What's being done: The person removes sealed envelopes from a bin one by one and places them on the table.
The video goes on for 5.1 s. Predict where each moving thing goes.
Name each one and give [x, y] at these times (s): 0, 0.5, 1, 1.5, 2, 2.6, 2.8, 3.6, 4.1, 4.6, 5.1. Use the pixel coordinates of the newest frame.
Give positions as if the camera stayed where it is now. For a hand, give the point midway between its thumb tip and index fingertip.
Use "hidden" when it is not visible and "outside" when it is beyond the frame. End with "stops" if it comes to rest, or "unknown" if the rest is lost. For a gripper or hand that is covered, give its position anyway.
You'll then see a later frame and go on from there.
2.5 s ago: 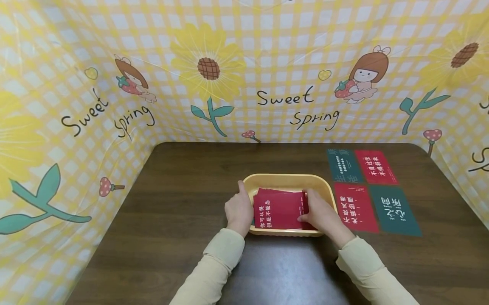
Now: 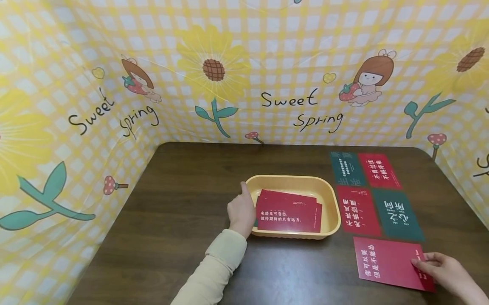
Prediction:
left hand: [238, 192] [239, 192] [239, 192] [238, 192] [238, 192] [238, 191] [238, 191] [251, 189] [262, 198] [261, 208] [262, 210]

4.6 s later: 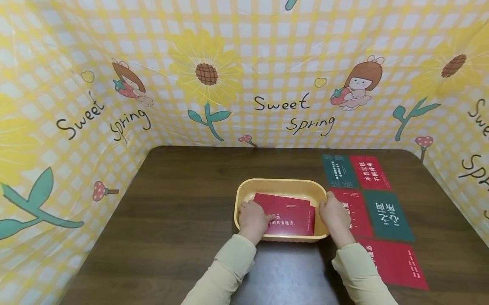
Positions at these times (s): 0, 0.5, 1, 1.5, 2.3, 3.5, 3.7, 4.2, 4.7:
red envelope with two thin text lines: [282, 216] [282, 216] [283, 215] [284, 215] [281, 213] [221, 177] [223, 177] [221, 175] [220, 173]
left hand: [255, 211] [257, 213] [255, 214] [254, 209] [250, 194] [200, 184] [201, 187] stops

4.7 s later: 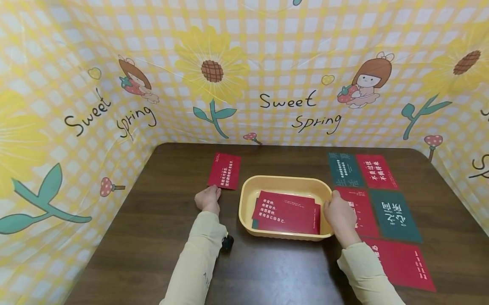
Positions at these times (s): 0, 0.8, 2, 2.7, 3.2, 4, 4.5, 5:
red envelope with four text lines: [285, 213] [285, 213] [288, 213] [289, 213] [290, 213] [292, 209] [281, 192] [203, 167]
left hand: [208, 185] [219, 172] [259, 206] [259, 210] [261, 209] [264, 194] [254, 179] [181, 175]

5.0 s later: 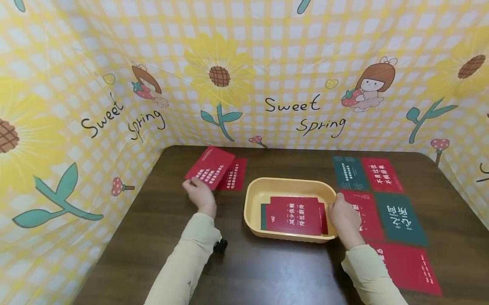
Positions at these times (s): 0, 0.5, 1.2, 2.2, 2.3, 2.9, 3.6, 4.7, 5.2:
red envelope with four text lines: [209, 168] [199, 179] [199, 176] [200, 173] stops
left hand: [188, 176] [180, 186] [187, 187] [189, 186] [190, 186] [239, 171] [270, 211] [265, 211] [264, 213]

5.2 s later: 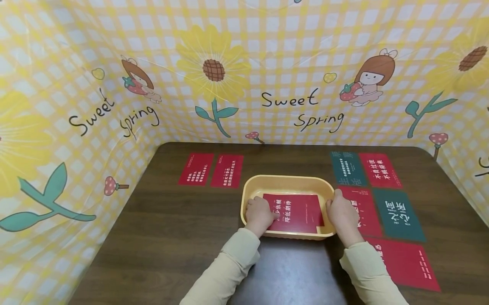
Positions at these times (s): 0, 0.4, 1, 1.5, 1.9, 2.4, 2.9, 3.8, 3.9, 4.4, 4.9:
red envelope with two bold text lines: [289, 213] [292, 213] [294, 213] [297, 211] [300, 210] [290, 192] [238, 174] [211, 206] [213, 211] [216, 213] [218, 214]
left hand: [261, 211] [263, 209] [265, 208] [268, 200] [274, 200] [260, 190] [213, 186] [188, 213] [190, 218] [193, 225] [195, 224]

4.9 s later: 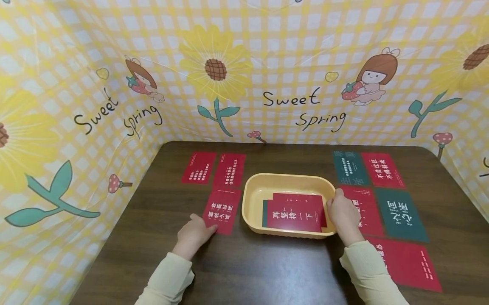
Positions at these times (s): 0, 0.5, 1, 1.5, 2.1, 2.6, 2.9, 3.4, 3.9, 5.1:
red envelope with one bold text column: [294, 216] [294, 216] [294, 216] [294, 216] [294, 216] [294, 216] [294, 214] [294, 211] [293, 208] [204, 184]
left hand: [197, 222] [215, 206] [260, 200] [267, 209] [266, 210] [265, 212] [265, 209] [269, 202] [267, 197] [178, 198]

